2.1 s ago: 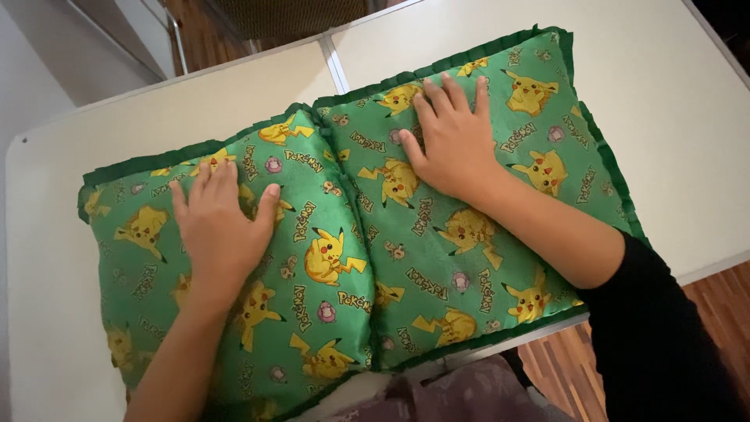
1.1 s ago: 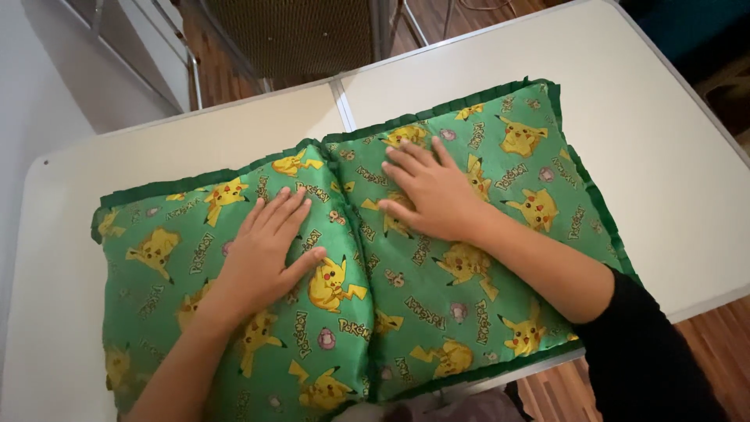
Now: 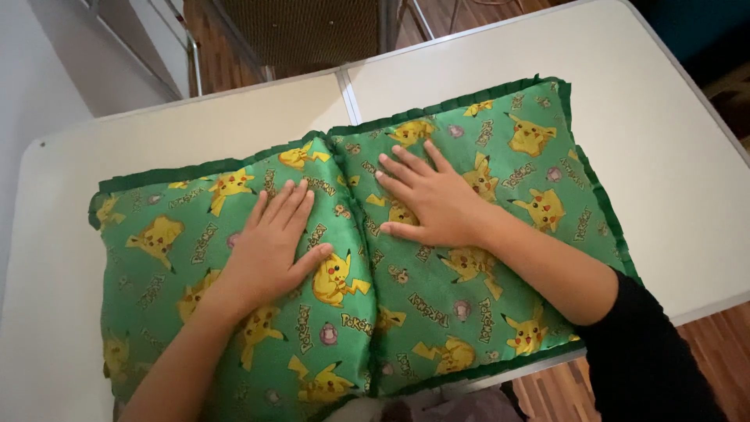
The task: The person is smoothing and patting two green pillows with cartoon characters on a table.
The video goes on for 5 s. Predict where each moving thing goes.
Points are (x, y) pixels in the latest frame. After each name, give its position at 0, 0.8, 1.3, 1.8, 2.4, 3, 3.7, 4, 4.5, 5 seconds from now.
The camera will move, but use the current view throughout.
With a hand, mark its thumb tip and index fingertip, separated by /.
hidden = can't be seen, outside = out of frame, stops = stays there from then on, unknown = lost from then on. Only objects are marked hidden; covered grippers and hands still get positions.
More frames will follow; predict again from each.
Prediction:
left hand: (327, 244)/(301, 182) (327, 247)/(305, 190) (324, 247)/(304, 190) (323, 246)/(302, 188) (321, 246)/(303, 190) (311, 232)/(285, 182) (283, 217)/(240, 183) (281, 216)/(240, 184) (281, 213)/(241, 179) (290, 215)/(255, 176)
right hand: (385, 229)/(380, 170) (386, 218)/(376, 185) (452, 250)/(446, 213) (443, 237)/(438, 195) (400, 242)/(396, 187) (386, 211)/(387, 163) (395, 184)/(408, 124) (391, 198)/(396, 152) (392, 198)/(398, 152) (395, 193)/(400, 150)

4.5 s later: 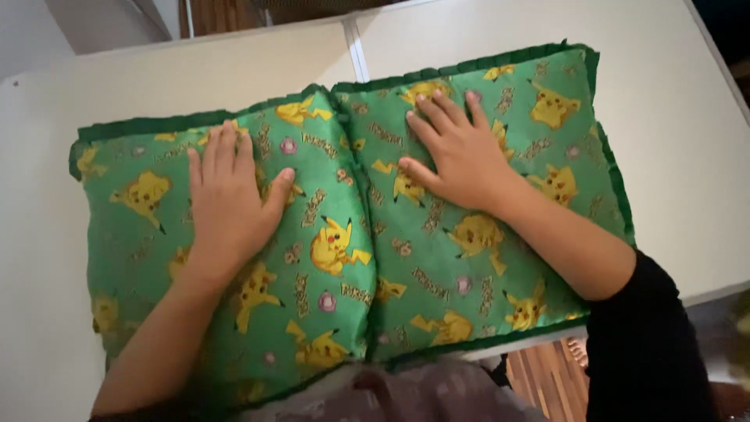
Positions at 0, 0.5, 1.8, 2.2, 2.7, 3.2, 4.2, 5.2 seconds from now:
left hand: (287, 174)/(243, 136) (297, 177)/(259, 133) (296, 180)/(263, 132) (328, 209)/(312, 154) (318, 197)/(294, 144) (306, 187)/(265, 138) (314, 192)/(280, 139) (313, 190)/(274, 131)
right hand: (405, 163)/(414, 114) (408, 158)/(416, 111) (409, 164)/(415, 114) (410, 163)/(418, 112) (411, 163)/(415, 112) (413, 166)/(417, 115) (407, 174)/(410, 122) (434, 135)/(439, 83)

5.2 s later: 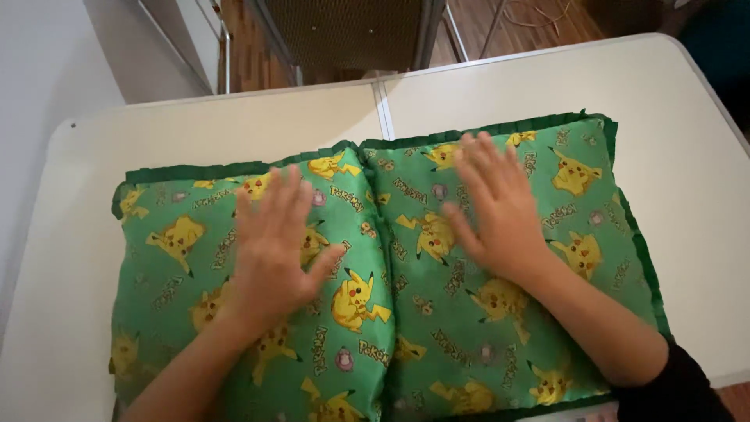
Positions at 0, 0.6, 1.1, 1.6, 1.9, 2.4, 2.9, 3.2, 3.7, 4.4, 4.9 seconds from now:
left hand: (334, 244)/(301, 184) (351, 269)/(340, 212) (351, 270)/(340, 213) (345, 256)/(321, 197) (319, 230)/(287, 184) (350, 260)/(335, 201) (351, 264)/(330, 202) (343, 258)/(312, 196) (318, 233)/(276, 189) (354, 276)/(345, 220) (354, 276)/(338, 217)
right hand: (456, 196)/(464, 148) (424, 249)/(419, 197) (423, 249)/(418, 198) (427, 240)/(425, 193) (442, 210)/(453, 169) (425, 242)/(425, 176) (426, 244)/(423, 193) (430, 234)/(433, 187) (449, 209)/(467, 170) (423, 253)/(415, 198) (422, 251)/(419, 197)

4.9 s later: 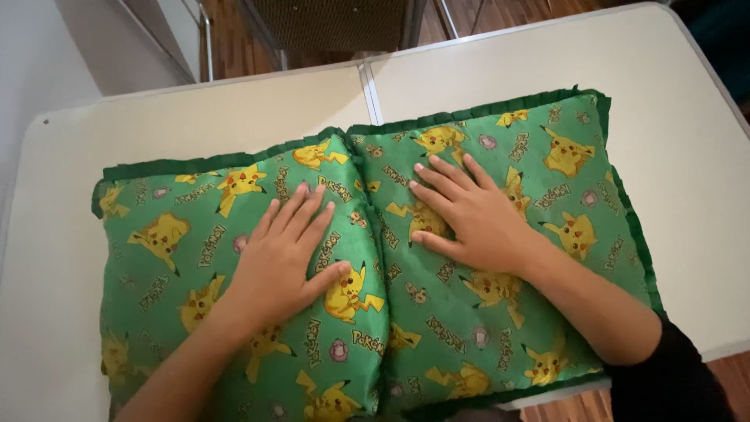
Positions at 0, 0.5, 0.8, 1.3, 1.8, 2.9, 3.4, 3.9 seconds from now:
left hand: (347, 268)/(328, 208) (330, 243)/(288, 185) (313, 229)/(261, 182) (310, 230)/(254, 170) (349, 270)/(337, 210) (294, 222)/(235, 165) (352, 270)/(336, 211) (345, 258)/(317, 194)
right hand: (415, 241)/(411, 186) (425, 209)/(440, 162) (439, 193)/(455, 147) (457, 175)/(491, 115) (410, 254)/(395, 200) (439, 190)/(465, 133) (415, 243)/(409, 188) (419, 228)/(423, 174)

